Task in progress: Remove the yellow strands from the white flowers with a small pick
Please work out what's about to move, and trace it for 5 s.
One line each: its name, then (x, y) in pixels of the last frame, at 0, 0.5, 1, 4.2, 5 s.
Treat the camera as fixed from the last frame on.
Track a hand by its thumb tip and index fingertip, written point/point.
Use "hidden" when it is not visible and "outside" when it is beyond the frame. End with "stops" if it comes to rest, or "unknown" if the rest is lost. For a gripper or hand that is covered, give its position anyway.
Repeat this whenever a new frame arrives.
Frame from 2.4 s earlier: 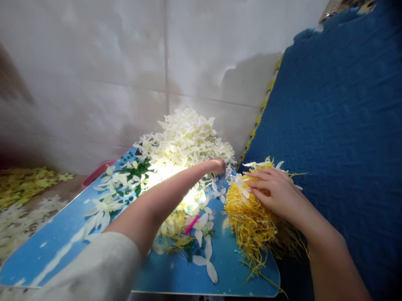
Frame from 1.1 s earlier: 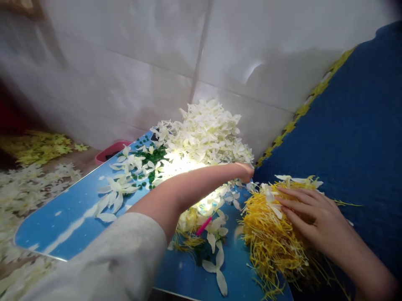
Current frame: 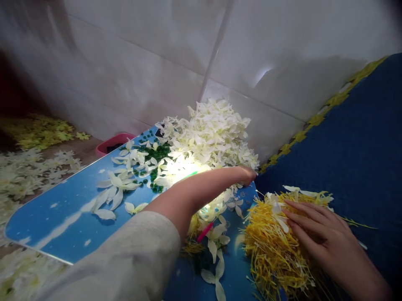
left hand: (252, 187)/(251, 183) (241, 174)/(240, 169) (251, 171)/(248, 168) (263, 200)/(263, 197) unknown

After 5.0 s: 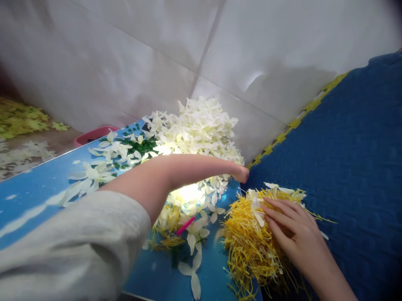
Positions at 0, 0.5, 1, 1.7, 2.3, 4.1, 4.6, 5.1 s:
pile of yellow strands: (259, 236) (259, 236) (259, 236) (259, 236) (253, 202) (244, 188) stops
right hand: (268, 216)/(259, 208) (265, 211)/(256, 204) (253, 192)/(243, 188) (285, 232)/(294, 222) (242, 202)/(255, 196) unknown

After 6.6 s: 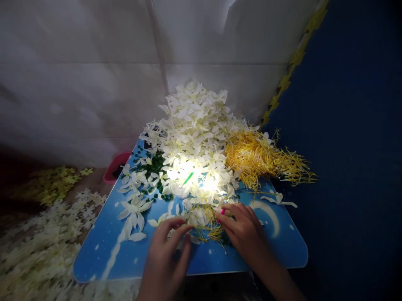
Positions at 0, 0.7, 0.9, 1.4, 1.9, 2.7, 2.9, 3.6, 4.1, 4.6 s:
pink-handled pick: (222, 213) (273, 226) (287, 223) (264, 222) (253, 228) (212, 238) (204, 241) (160, 242) (118, 247) (130, 253)
small yellow strand sprig: hidden hidden hidden (217, 233) (221, 243) (194, 242) (193, 240) (157, 237) (117, 241) (127, 248)
left hand: (187, 237)/(194, 228) (202, 217)/(204, 219) (198, 222)/(198, 222) (216, 240)/(208, 238) (223, 250)/(212, 248) (184, 255)/(183, 230) (191, 243)/(197, 235) (165, 255)/(170, 242) (125, 249)/(135, 243) (132, 262)/(141, 248)
right hand: (225, 217)/(215, 215) (279, 232)/(287, 226) (306, 223)/(302, 220) (285, 213)/(277, 216) (269, 219)/(263, 220) (217, 239)/(214, 235) (212, 244)/(209, 238) (179, 283)/(179, 280) (198, 259)/(191, 246) (212, 224)/(207, 220)

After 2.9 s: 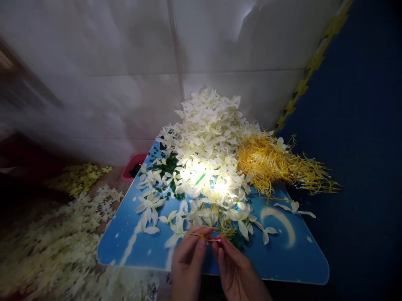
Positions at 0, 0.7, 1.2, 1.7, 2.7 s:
pink-handled pick: (215, 240) (172, 236) (135, 236) (144, 243) (203, 221)
small yellow strand sprig: (204, 237) (171, 230) (136, 229) (144, 238) (210, 216)
left hand: (203, 238)/(209, 232) (179, 247)/(183, 236) (143, 238)/(150, 234) (148, 250)/(156, 240) (202, 231)/(209, 218)
right hand: (223, 242)/(219, 237) (191, 274)/(190, 274) (208, 256)/(202, 242) (223, 224)/(218, 220) (229, 197)/(229, 199)

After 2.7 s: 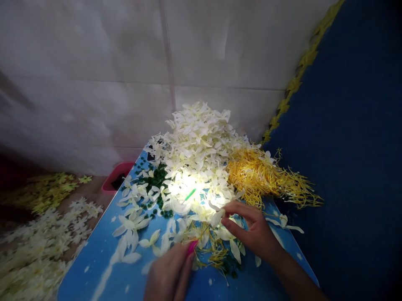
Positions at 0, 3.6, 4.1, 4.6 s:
white flower petal piece: (217, 214) (190, 274) (190, 280) (189, 278)
right hand: (221, 218)/(220, 220) (196, 251)/(199, 256) (200, 276)/(193, 273) (200, 279)/(193, 274)

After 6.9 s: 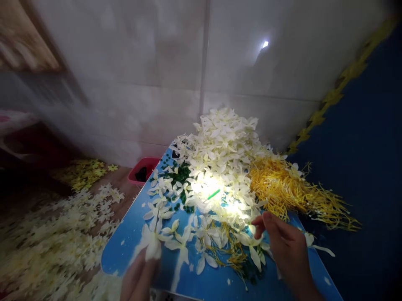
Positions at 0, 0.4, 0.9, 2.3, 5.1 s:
pink-handled pick: hidden (193, 169) (199, 174) hidden hidden
white flower petal piece: (153, 238) (193, 163) (199, 165) (198, 183) (202, 195)
white flower petal piece: hidden hidden (229, 155) (212, 181) (206, 189)
left hand: (149, 253)/(152, 268) (196, 170)/(198, 181) (204, 176)/(206, 180) (194, 195)/(198, 192) (204, 192)/(208, 201)
right hand: (262, 216)/(252, 224) (220, 145)/(222, 142) (243, 150)/(241, 150) (222, 165)/(223, 164) (206, 186)/(205, 183)

